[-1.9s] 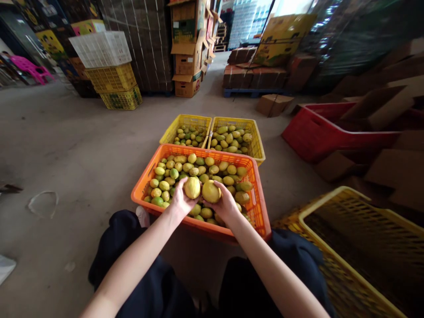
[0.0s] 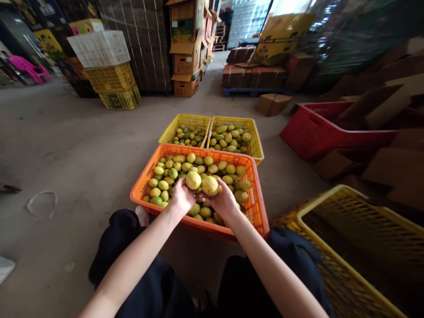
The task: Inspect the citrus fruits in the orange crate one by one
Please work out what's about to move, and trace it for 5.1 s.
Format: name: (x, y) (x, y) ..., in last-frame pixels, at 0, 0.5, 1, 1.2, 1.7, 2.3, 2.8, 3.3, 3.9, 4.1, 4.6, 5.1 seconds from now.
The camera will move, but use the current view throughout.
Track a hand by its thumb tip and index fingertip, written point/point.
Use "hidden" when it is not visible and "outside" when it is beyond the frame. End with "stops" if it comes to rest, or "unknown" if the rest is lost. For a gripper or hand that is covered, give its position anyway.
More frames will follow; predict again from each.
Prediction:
round yellow citrus fruit: (210, 185) (213, 182) (215, 181) (218, 179) (221, 177) (220, 177) (209, 182) (211, 177) (211, 177) (210, 177) (210, 177) (206, 185)
left hand: (187, 176)/(196, 172) (196, 181)/(192, 169) (198, 192)/(196, 175) (200, 192)/(196, 175) (200, 184)/(199, 166) (199, 187)/(193, 167) (187, 192)/(185, 176) (188, 179)/(184, 168) (191, 176)/(193, 172) (190, 175)/(192, 171) (188, 174)/(192, 172) (184, 173)/(191, 170)
right hand: (214, 178)/(205, 178) (203, 190)/(212, 173) (204, 192)/(214, 171) (208, 187)/(218, 167) (213, 186)/(225, 168) (215, 185)/(226, 170) (205, 190)/(214, 176) (212, 185)/(218, 174) (217, 179)/(212, 174) (216, 180)/(211, 174) (217, 180)/(210, 175) (209, 184)/(205, 180)

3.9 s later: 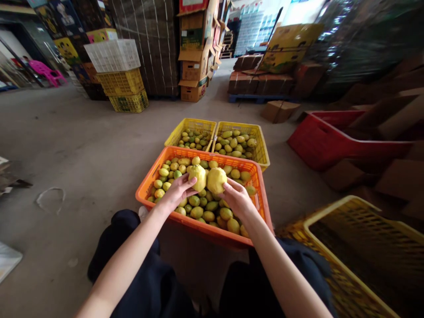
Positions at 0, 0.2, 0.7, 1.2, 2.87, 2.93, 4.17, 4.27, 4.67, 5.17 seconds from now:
ridged yellow citrus fruit: (197, 178) (196, 178) (195, 178) (193, 183) (148, 170) (147, 170) (150, 181) (151, 181) (152, 180) (160, 176)
round yellow citrus fruit: (217, 180) (215, 180) (215, 180) (211, 188) (212, 209) (211, 211) (208, 220) stops
large bumpy yellow citrus fruit: hidden hidden hidden hidden (176, 157) (176, 157) (175, 153) (176, 154) (174, 149) (193, 169)
left hand: (197, 178)/(199, 174) (196, 177)/(199, 173) (194, 176)/(198, 174) (190, 175)/(197, 172) (144, 166)/(148, 159) (143, 166)/(147, 159) (146, 174)/(151, 170) (145, 175)/(150, 170) (147, 174)/(152, 168) (156, 169)/(160, 162)
right hand: (223, 182)/(217, 177) (222, 183)/(217, 177) (223, 183)/(216, 178) (214, 187)/(210, 183) (212, 200)/(211, 199) (215, 200)/(214, 198) (178, 159)/(178, 158) (177, 157)/(178, 157) (183, 154)/(184, 153) (210, 168)/(204, 168)

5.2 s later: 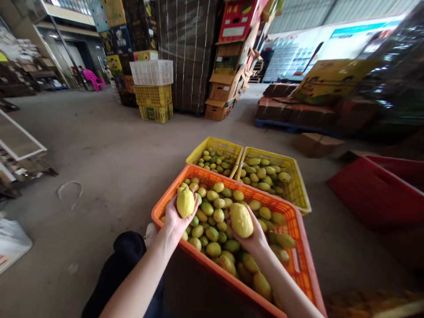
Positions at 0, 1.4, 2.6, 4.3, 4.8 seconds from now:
ridged yellow citrus fruit: (185, 202) (242, 238) (230, 219) hidden hidden
large bumpy yellow citrus fruit: (241, 220) (353, 316) (294, 261) (281, 269) (311, 178)
left hand: (181, 194)/(186, 186) (241, 209)/(253, 226) (226, 208)/(234, 204) (196, 247)/(196, 240) unknown
right hand: (240, 204)/(234, 203) (279, 259)/(267, 238) (270, 229)/(264, 226) (263, 239)/(257, 241) (303, 185)/(292, 188)

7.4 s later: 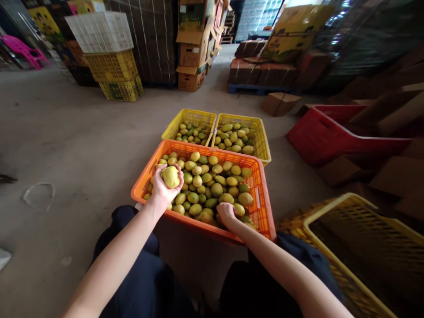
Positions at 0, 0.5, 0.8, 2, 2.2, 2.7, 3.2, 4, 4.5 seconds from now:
small smooth yellow citrus fruit: (170, 177) (177, 177) (189, 183) (201, 183) (201, 184) (204, 186) (204, 186) (202, 181) (200, 178)
large yellow-green citrus fruit: (221, 216) (215, 176) (207, 185) (217, 187) (218, 189) (219, 192) (224, 188) (221, 187) (217, 183)
left hand: (169, 166)/(173, 164) (173, 165)/(176, 165) (187, 170)/(195, 175) (195, 175)/(201, 180) (200, 173)/(203, 180) (205, 175)/(209, 192) (214, 201)/(210, 175) (203, 194)/(199, 172) (194, 181)/(192, 175)
right hand: (208, 206)/(213, 211) (214, 179)/(217, 179) (202, 196)/(201, 185) (220, 186)/(214, 193) (221, 186)/(215, 193) (223, 182)/(212, 199) (215, 201)/(224, 180) (221, 195)/(225, 185) (227, 188)/(222, 181)

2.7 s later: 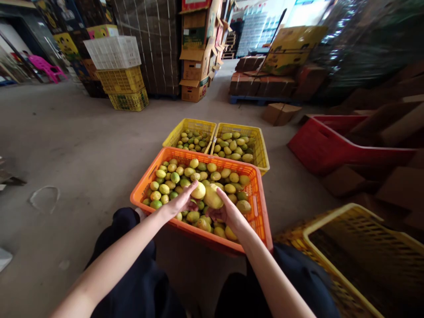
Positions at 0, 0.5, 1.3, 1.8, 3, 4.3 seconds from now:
small smooth yellow citrus fruit: (198, 190) (197, 189) (195, 184) (193, 182) (197, 181) (198, 187)
large yellow-green citrus fruit: (213, 196) (216, 192) (214, 190) (210, 187) (216, 187) (216, 195)
left hand: (199, 180)/(203, 196) (206, 204)/(202, 179) (195, 197)/(193, 177) (188, 185)/(187, 179) (193, 181)/(192, 180) (196, 180)/(202, 183)
right hand: (216, 187)/(206, 203) (207, 204)/(217, 184) (213, 198)/(217, 189) (219, 191)/(215, 185) (227, 187)/(225, 183) (221, 186)/(215, 195)

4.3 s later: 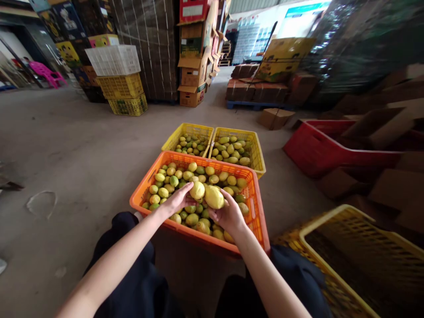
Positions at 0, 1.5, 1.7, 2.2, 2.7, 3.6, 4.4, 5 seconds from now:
small smooth yellow citrus fruit: (197, 190) (199, 187) (200, 188) (194, 181) (185, 187) (182, 193) (174, 189) (183, 189)
left hand: (195, 183)/(200, 186) (203, 198)/(200, 178) (204, 199)/(202, 179) (188, 178)/(191, 173) (181, 176)/(188, 178) (182, 179)/(190, 183) (173, 180)/(179, 184) (190, 192)/(183, 182)
right hand: (219, 188)/(213, 198) (210, 199)/(221, 184) (211, 199)/(226, 183) (226, 191)/(220, 185) (223, 189)/(217, 187) (222, 192)/(215, 193) (210, 192)/(203, 194) (201, 206)/(210, 190)

